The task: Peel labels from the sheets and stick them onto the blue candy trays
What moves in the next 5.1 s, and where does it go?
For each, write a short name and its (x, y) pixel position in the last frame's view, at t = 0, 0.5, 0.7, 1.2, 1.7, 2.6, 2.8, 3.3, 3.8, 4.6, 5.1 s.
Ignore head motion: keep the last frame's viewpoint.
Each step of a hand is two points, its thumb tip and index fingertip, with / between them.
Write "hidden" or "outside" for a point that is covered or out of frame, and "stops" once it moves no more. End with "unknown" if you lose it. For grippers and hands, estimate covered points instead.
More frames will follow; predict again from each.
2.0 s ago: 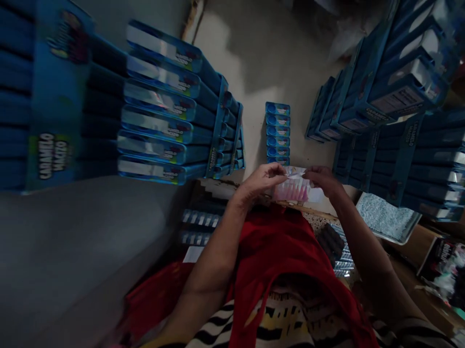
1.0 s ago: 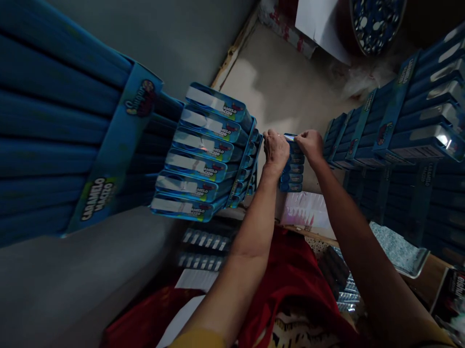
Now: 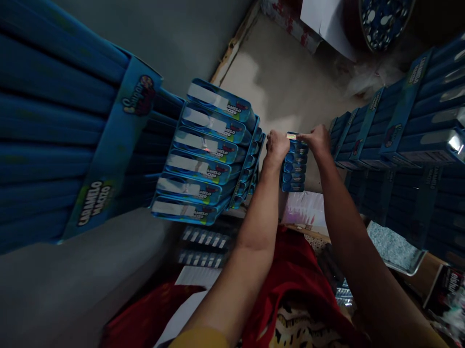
white label sheet: (307, 210) (307, 210) (307, 210) (307, 210) (307, 210) (307, 210) (307, 210) (310, 211) (306, 208) (308, 225) (311, 223)
holographic label strip: hidden (306, 155) (302, 164) (293, 172) (293, 160) (289, 146) stops
left hand: (284, 134)/(280, 134) (285, 139)/(291, 144) (291, 151)/(298, 158) (284, 159)/(281, 165) (282, 153)/(280, 157) (279, 142)/(278, 146) (281, 144)/(281, 148) (289, 187)/(290, 183) (286, 210)/(282, 206) (298, 233)/(294, 220) (299, 226)/(296, 221)

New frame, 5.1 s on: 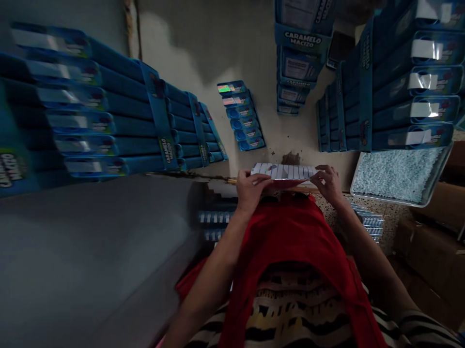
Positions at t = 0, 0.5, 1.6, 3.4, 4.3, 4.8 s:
white label sheet: (285, 175) (289, 182) (285, 174) (298, 178) (299, 170) (298, 172)
holographic label strip: hidden hidden hidden hidden (274, 180) (251, 164)
left hand: (270, 180)/(267, 176) (270, 168)/(271, 173) (263, 154)/(260, 154) (268, 163)/(265, 167) (264, 159)/(266, 159) (246, 159)/(252, 161)
right hand: (311, 178)/(311, 180) (288, 173)/(285, 171) (316, 166)/(316, 170) (274, 177)/(264, 172) (271, 177)/(278, 178) (255, 165)/(269, 165)

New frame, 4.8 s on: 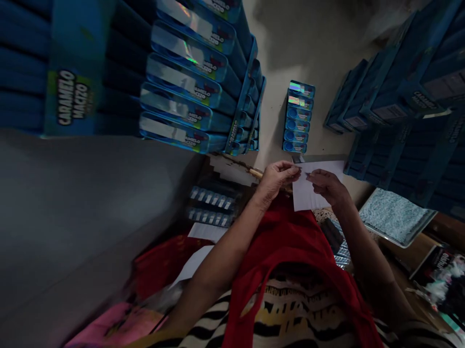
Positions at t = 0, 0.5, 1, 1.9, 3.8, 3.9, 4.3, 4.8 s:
holographic label strip: (304, 175) (295, 157) (294, 116) stops
left hand: (300, 168)/(295, 167) (289, 150)/(285, 155) (284, 111)/(282, 113) (287, 108)/(280, 106) unknown
right hand: (308, 178)/(313, 178) (302, 159)/(306, 163) (303, 113)/(304, 118) (309, 94)/(319, 104) (298, 124)/(313, 123) (302, 126)/(311, 123) (317, 179)/(317, 173) (314, 186)/(315, 178)

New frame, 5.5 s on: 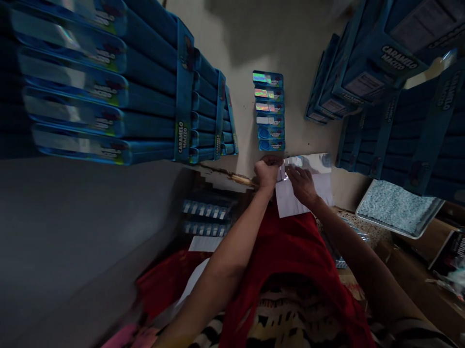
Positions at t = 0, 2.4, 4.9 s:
blue candy tray: (270, 110) (270, 110) (238, 79)
left hand: (283, 162)/(279, 159) (257, 145)/(257, 144) (165, 117)/(185, 89)

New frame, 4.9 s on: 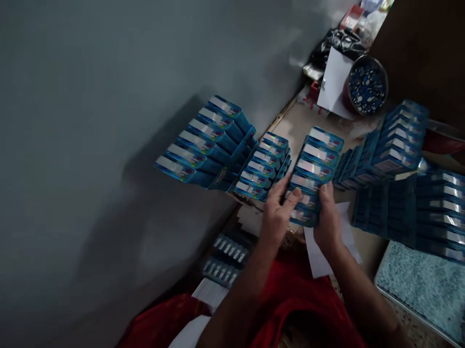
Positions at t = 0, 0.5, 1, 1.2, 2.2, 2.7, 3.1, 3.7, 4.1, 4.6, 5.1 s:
white label sheet: (328, 242) (328, 242) (320, 238) (320, 244) (311, 238) (316, 231) (320, 232) (320, 232) (320, 232) (320, 232) (316, 243)
blue candy tray: (312, 176) (248, 152) (251, 158) stops
blue candy tray: (400, 139) (400, 139) (400, 139) (400, 139) (400, 139) (400, 139) (394, 135) (310, 152) (308, 161) stops
left hand: (297, 188)/(292, 177) (248, 162)/(227, 142) unknown
right hand: (321, 184)/(319, 168) (293, 218)/(289, 212) (335, 214)/(330, 205) (333, 217)/(330, 219) (317, 215)/(314, 207) (350, 205)/(359, 191) (416, 146)/(420, 126) (311, 165)/(322, 148) (310, 179)/(315, 169) (331, 210)/(328, 200) (331, 231)/(328, 232)

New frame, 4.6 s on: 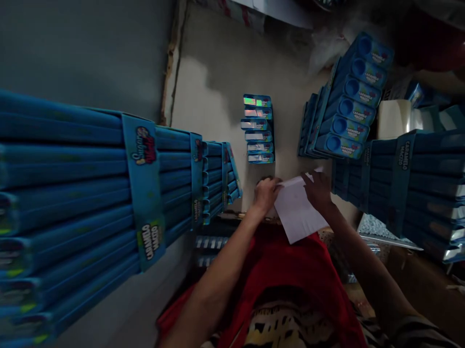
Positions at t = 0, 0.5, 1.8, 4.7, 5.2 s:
white label sheet: (299, 207) (298, 216) stops
holographic label strip: hidden hidden (322, 232) (366, 66) (356, 73)
left hand: (280, 184)/(280, 182) (289, 201)/(286, 195) (290, 185)/(292, 182) (365, 41)/(347, 57) (349, 62)/(338, 69)
right hand: (306, 184)/(301, 172) (310, 204)/(308, 205) (319, 214)/(322, 215) (384, 61)/(404, 52) (377, 69)/(398, 52)

